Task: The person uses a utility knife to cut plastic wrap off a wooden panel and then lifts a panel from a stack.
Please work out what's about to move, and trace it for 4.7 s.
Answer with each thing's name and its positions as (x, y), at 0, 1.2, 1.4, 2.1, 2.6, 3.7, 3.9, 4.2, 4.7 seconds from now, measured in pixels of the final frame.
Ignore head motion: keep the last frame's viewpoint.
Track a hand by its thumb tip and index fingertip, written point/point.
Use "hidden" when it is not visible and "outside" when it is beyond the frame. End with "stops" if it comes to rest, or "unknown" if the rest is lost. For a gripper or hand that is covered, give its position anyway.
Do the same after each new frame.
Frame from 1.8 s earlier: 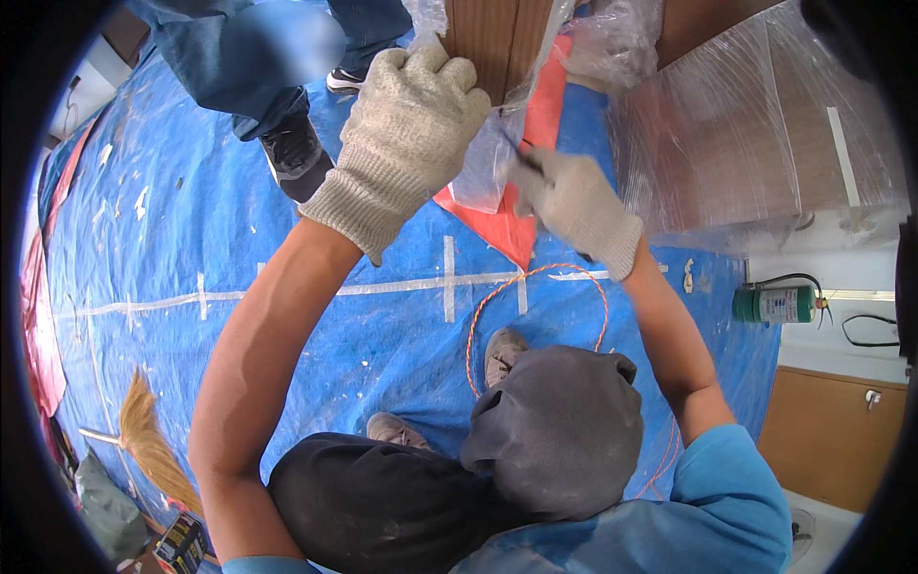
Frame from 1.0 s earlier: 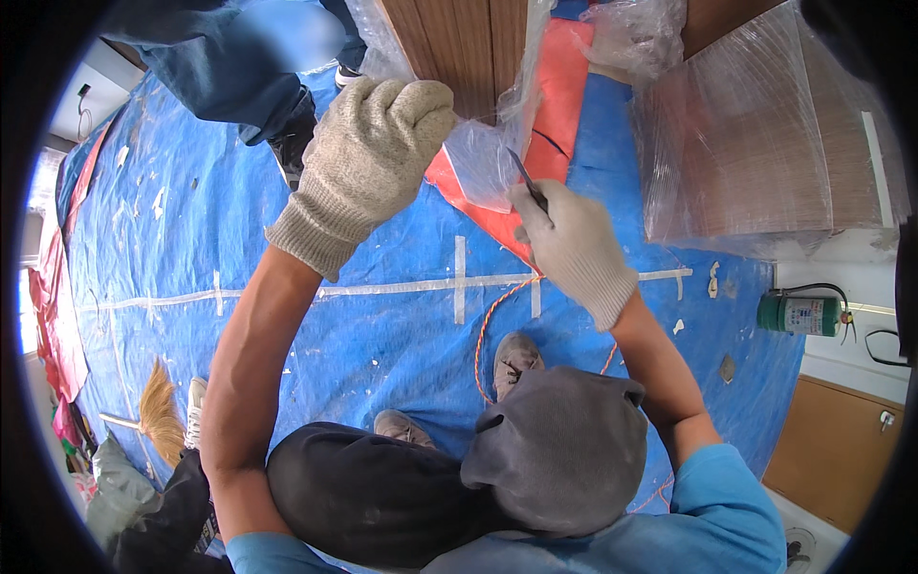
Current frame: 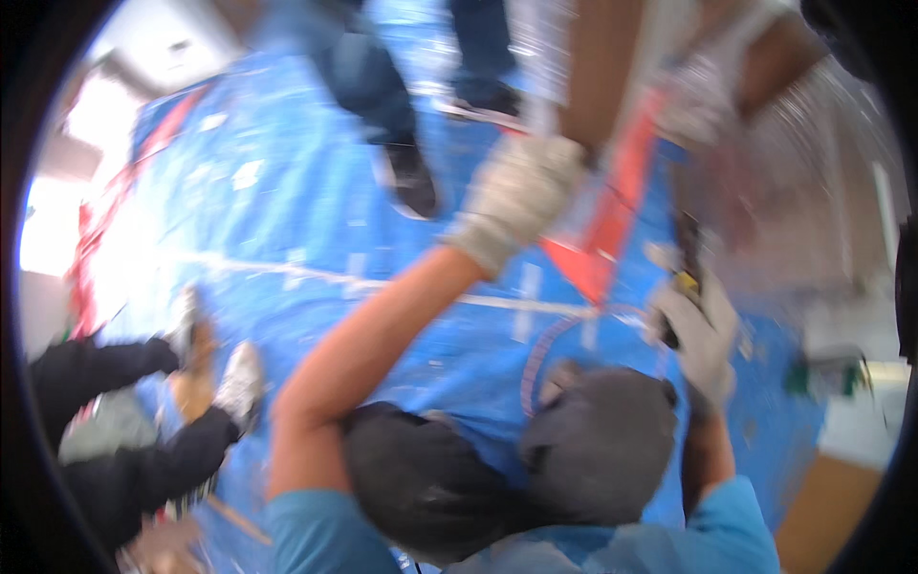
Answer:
black and yellow utility knife: (687, 273) (516, 357) (530, 341) (531, 338) (554, 388) (773, 412) (818, 462) (833, 452) (729, 502)
left hand: (567, 176)/(566, 171) (410, 286)/(405, 284) (418, 279)/(411, 274) (419, 280)/(416, 276) (424, 288)/(430, 286) (171, 522)/(190, 511) outside outside (143, 529)/(149, 527)
right hand: (672, 301)/(664, 266) (574, 410)/(530, 343) (574, 406)/(526, 325) (581, 396)/(535, 327) (579, 428)/(551, 357) (767, 445)/(745, 470) (820, 473)/(806, 505) (827, 468)/(825, 495) (720, 521)/(729, 548)

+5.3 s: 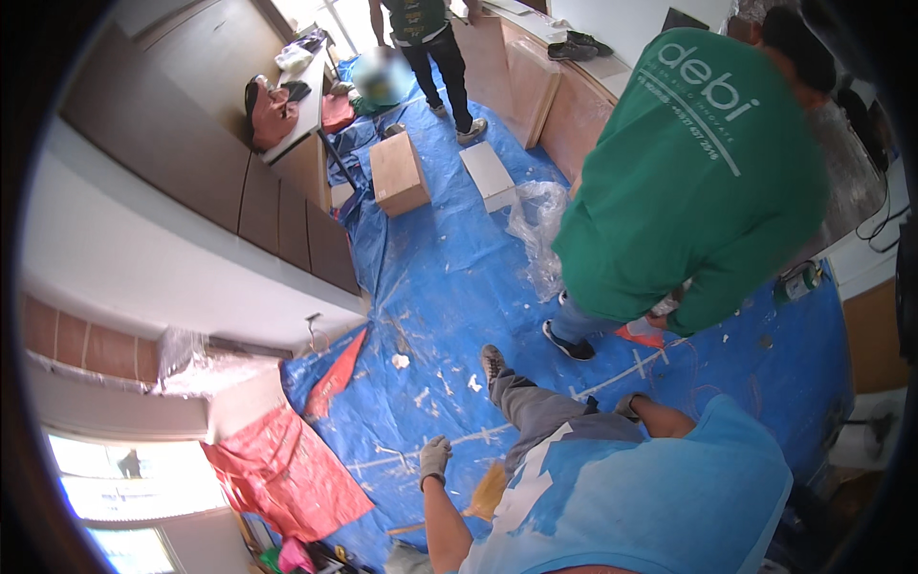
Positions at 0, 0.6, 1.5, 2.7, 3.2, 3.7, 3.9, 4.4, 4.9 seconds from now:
black and yellow utility knife: (606, 338) (492, 284) (506, 217) (512, 68) (522, 41) (525, 45) (533, 50) (551, 67) (551, 60)
left hand: (450, 440)/(448, 436) (398, 413)/(400, 416) (350, 160)/(355, 161) (394, 88)/(395, 92) (397, 108)/(395, 114) (405, 67)/(403, 75) (411, 70)/(410, 77) (408, 68)/(406, 76) (421, 61)/(419, 68)
right hand: (611, 422)/(623, 424) (490, 293)/(502, 303) (502, 224)/(503, 230) (509, 72)/(510, 72) (522, 42)/(525, 45) (528, 45)/(528, 48) (535, 50)/(536, 52) (552, 65)/(555, 68) (548, 59)/(556, 61)

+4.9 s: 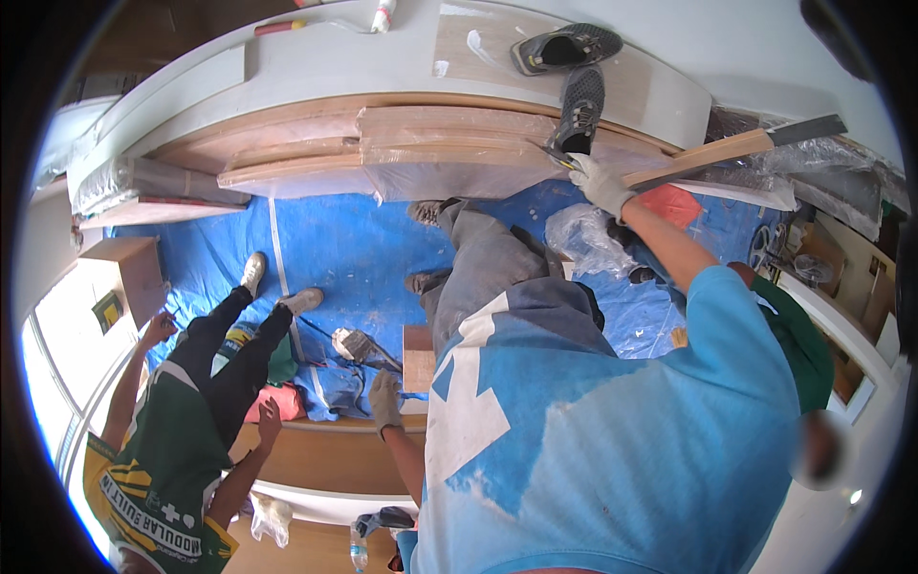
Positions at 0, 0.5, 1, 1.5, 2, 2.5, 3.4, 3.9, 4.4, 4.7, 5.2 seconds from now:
black and yellow utility knife: (561, 158) (579, 110) (597, 88) (590, 194) (558, 167) (454, 155) (478, 197) (552, 159) (608, 174) (638, 181) (566, 233)
dark gray sneaker: (578, 115) (578, 115) (578, 115) (596, 107) (615, 82) stops
clear plastic wrap sheet: (456, 166) (456, 166) (456, 166) (456, 166) (456, 166) (408, 169) (452, 210) (448, 216) (472, 223) (461, 249) (442, 227)
left hand: (387, 373)/(386, 369) (359, 347)/(358, 341) (412, 285)/(406, 272) (567, 134)/(555, 123) (428, 179)/(442, 153) (400, 182)/(396, 183) (442, 240)/(432, 236) (517, 176)/(505, 181) (508, 223)/(499, 228) (489, 300)/(482, 303) (471, 230)/(462, 202)
right hand: (573, 174)/(573, 156) (582, 123)/(587, 111) (595, 101)/(603, 94) (585, 217)/(598, 199) (559, 187)/(565, 171) (469, 170)/(465, 153) (487, 211)/(488, 189) (566, 167)/(558, 153) (617, 176)/(612, 169) (646, 193)/(646, 179) (571, 249)/(567, 248)

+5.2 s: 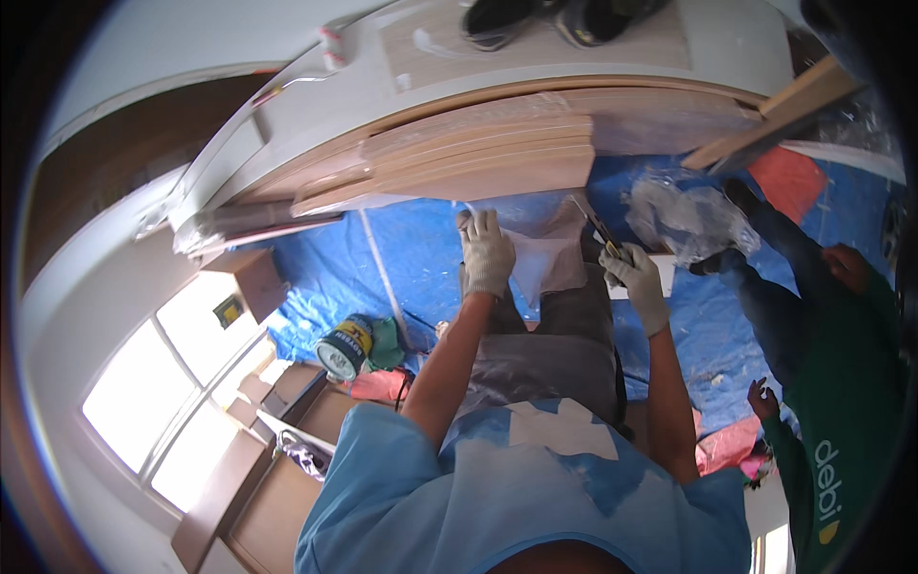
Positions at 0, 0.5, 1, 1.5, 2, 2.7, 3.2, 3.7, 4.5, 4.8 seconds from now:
black and yellow utility knife: (604, 235) (591, 274) (442, 320) (491, 362) (483, 362) (493, 358) (571, 237) (573, 119) (627, 243) (622, 257)
stack of square wooden panels: (480, 161) (480, 161) (480, 161) (480, 161) (480, 161) (480, 161) (480, 161) (483, 159) (510, 233) (510, 240)
clear plastic wrap sheet: (534, 244) (534, 244) (534, 244) (534, 244) (534, 244) (534, 244) (534, 244) (534, 244) (522, 223) (518, 233)
left hand: (505, 238)/(490, 209) (404, 180)/(397, 144) (401, 194)/(398, 160) (421, 188)/(417, 152) (427, 181)/(418, 145) (430, 201)/(421, 160) (400, 153)/(406, 157) (384, 153)/(392, 162) (410, 244)/(413, 246) (425, 263)/(417, 254)
right hand: (610, 257)/(609, 254) (582, 294)/(584, 288) (442, 339)/(447, 329) (482, 380)/(484, 373) (476, 378)/(478, 372) (482, 376)/(486, 369) (546, 257)/(558, 250) (572, 143)/(585, 118) (609, 255)/(609, 246) (611, 265)/(607, 260)

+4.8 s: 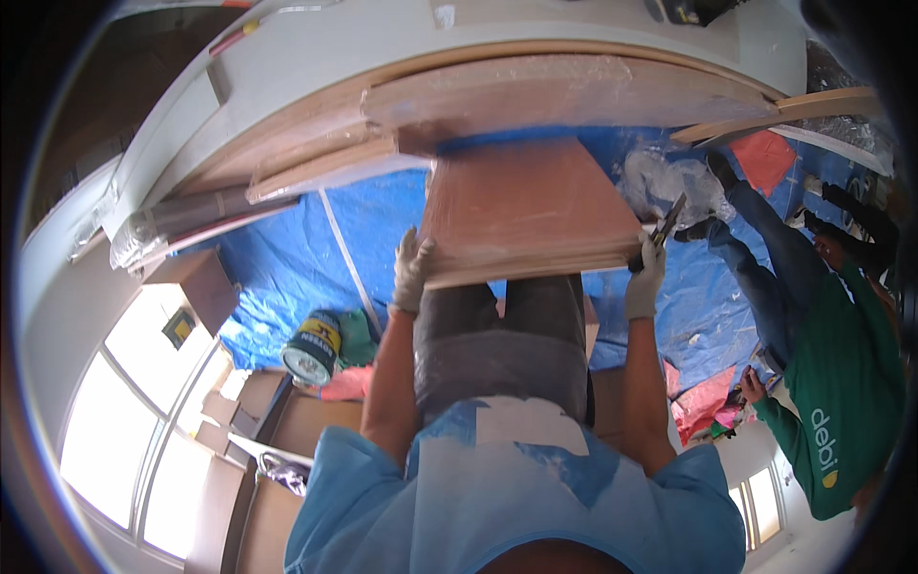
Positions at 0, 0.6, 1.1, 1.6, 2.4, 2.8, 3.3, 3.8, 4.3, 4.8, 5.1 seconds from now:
black and yellow utility knife: (661, 234) (659, 256) (642, 303) (700, 230) (767, 126) (720, 107) (638, 94) (489, 100) (280, 221) (478, 206) (589, 249)
stack of square wooden panels: (528, 215) (531, 226) (550, 229) (550, 229) (528, 222) (523, 223) (522, 221) (534, 221) (535, 218) (532, 230) (532, 230)
clear plastic wrap sheet: (524, 208) (510, 173) (527, 161) (506, 123) (513, 130) stops
left hand: (435, 247)/(419, 236) (425, 141)/(434, 141) (597, 233)/(620, 218) (520, 147)/(518, 115) (445, 286)/(436, 263) (449, 287)/(440, 263) (453, 287)/(446, 262) (458, 284)/(450, 260) (458, 283)/(450, 254) (444, 117)/(442, 90) (457, 128)/(456, 125)
right hand: (652, 242)/(643, 237) (645, 277)/(646, 271) (632, 317)/(623, 317) (692, 244)/(695, 231) (765, 116)/(759, 115) (714, 113)/(716, 120) (630, 97)/(626, 97) (458, 112)/(474, 103) (293, 206)/(294, 196) (480, 247)/(476, 211) (583, 278)/(583, 246)

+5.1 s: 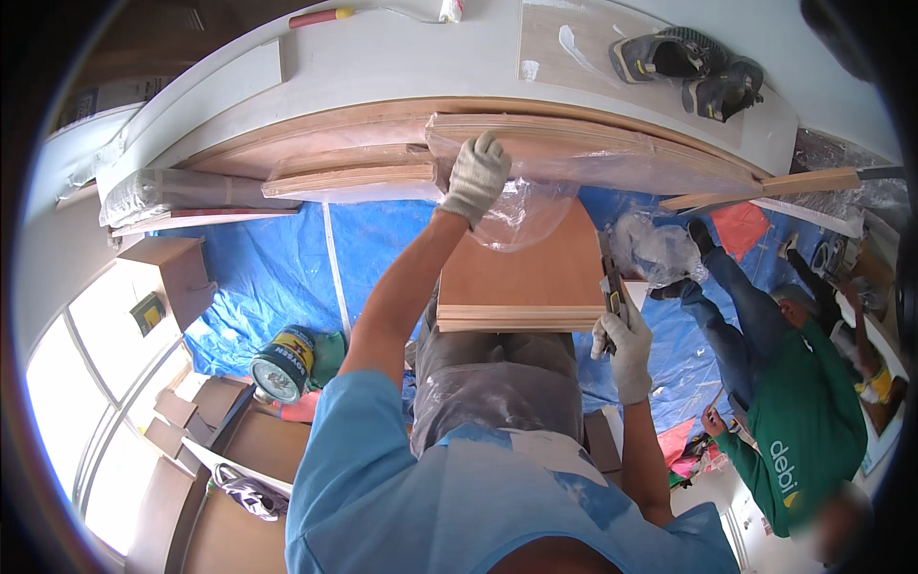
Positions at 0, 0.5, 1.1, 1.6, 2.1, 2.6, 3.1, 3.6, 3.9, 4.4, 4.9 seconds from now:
black and yellow utility knife: (612, 291) (589, 199) (692, 199) (742, 209) (775, 218) (767, 206) (736, 223) (638, 290) (594, 298) (538, 300) (532, 283)
long clear plastic wrap sheet: (567, 158) (536, 200) (537, 208) (539, 229) (565, 230) (556, 226) (556, 229) (551, 216) stops
left hand: (499, 171)/(499, 167) (501, 219)/(501, 213) (528, 268)/(525, 267) (504, 303)/(503, 303) (505, 306)/(503, 306) (498, 307)/(496, 307) (505, 306)/(503, 306) (543, 272)/(543, 257) (418, 217)/(398, 199) (376, 184)/(372, 168) (376, 201)/(369, 178)
right hand: (607, 315)/(605, 288) (609, 211)/(595, 189) (703, 204)/(691, 191) (738, 218)/(736, 214) (765, 224)/(767, 217) (768, 201)/(764, 203) (741, 233)/(735, 234) (649, 294)/(639, 287) (600, 318)/(592, 303) (551, 327)/(543, 300) (541, 304)/(538, 284)

